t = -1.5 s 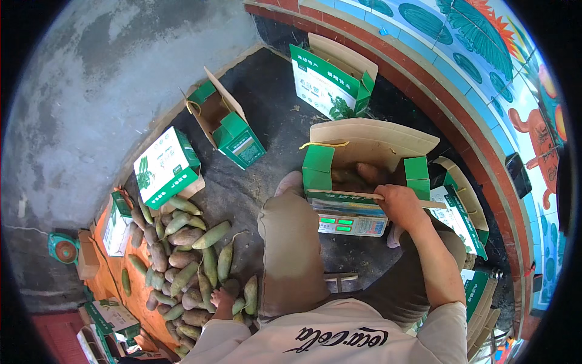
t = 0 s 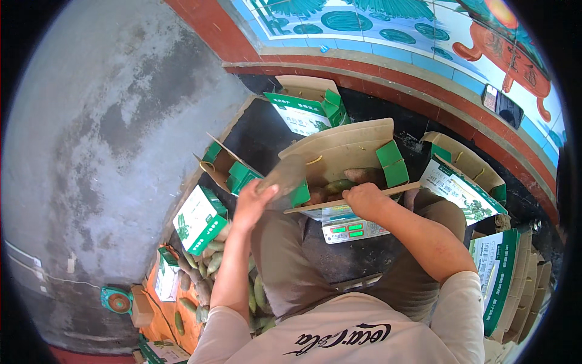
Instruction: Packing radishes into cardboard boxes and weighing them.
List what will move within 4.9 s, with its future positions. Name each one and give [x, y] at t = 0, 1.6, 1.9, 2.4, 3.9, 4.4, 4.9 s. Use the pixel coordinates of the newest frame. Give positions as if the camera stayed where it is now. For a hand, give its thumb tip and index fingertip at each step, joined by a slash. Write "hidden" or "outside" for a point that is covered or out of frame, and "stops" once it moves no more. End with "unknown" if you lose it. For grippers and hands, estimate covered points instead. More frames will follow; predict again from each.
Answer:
brown dirt-covered radish: [284, 176] hidden hidden hidden [335, 200] stops
long green radish with thin root: hidden [266, 284] [268, 285] [274, 286] [237, 191] [350, 184] [350, 184]
left hand: [277, 190]/[267, 183] [275, 293]/[268, 290] [276, 292]/[263, 286] [278, 293]/[264, 283] [239, 200]/[216, 186] [314, 182]/[312, 159] [255, 250]/[250, 244]

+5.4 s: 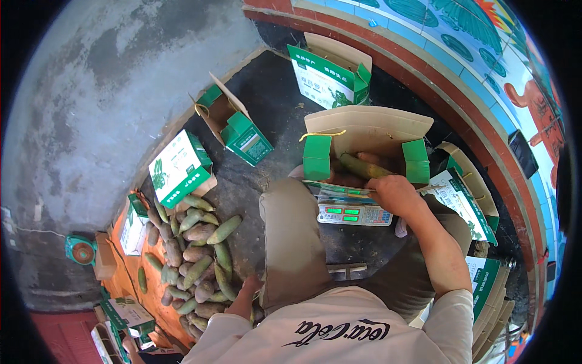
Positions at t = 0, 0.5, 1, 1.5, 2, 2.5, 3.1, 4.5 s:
green tapered radish: hidden hidden hidden hidden [274, 300] [255, 270] [216, 199] [354, 180]
left hand: [266, 282]/[262, 275] [277, 286]/[275, 274] [285, 280]/[283, 272] [284, 281]/[279, 269] [282, 283]/[274, 273] [276, 287]/[270, 280] [215, 211]/[197, 207] [264, 280]/[260, 273]

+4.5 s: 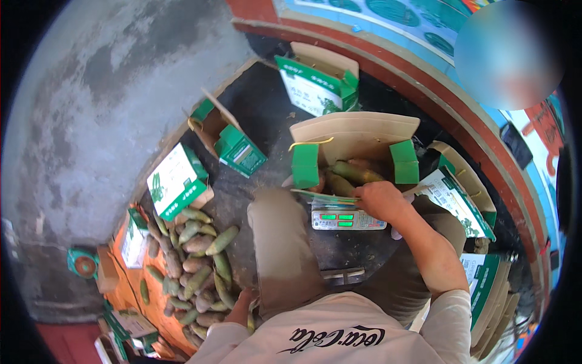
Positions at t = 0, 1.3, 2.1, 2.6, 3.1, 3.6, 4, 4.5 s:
plump brown radish: hidden hidden hidden [210, 187] [364, 172] stops
left hand: [261, 289]/[256, 283] [294, 280]/[292, 271] [267, 285]/[260, 277] [208, 201]/[196, 194] [316, 156]/[312, 136] [227, 196]/[225, 187] [234, 248]/[231, 245] [241, 258]/[234, 251]

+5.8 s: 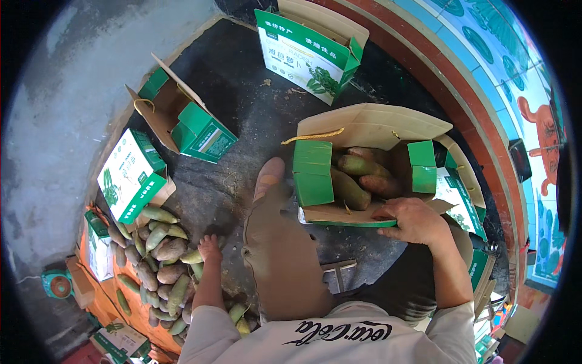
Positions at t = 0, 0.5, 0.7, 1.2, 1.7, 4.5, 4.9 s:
thick pale green radish: [203, 250] [205, 236] [180, 217] [320, 141] [358, 168] stops
left hand: [217, 249]/[214, 239] [216, 236]/[191, 233] [190, 224]/[163, 218] [350, 178]/[339, 123] [415, 210]/[427, 185] unknown
right hand: [385, 235]/[381, 218] [378, 227]/[377, 214] [373, 221]/[376, 210] [373, 212]/[371, 209] [372, 215]/[369, 212] [369, 216]/[370, 210] [380, 222]/[378, 208]

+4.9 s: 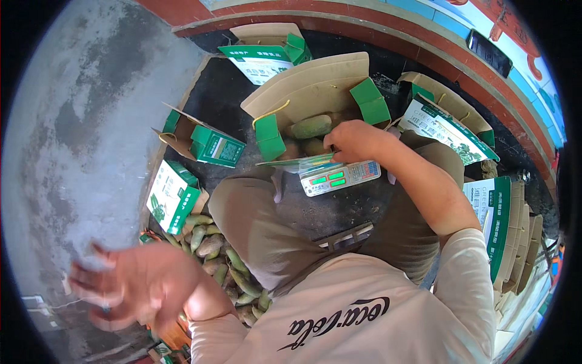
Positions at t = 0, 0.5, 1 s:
left hand: [155, 339]/[92, 313] [197, 168]/[170, 153] [202, 156]/[181, 144]

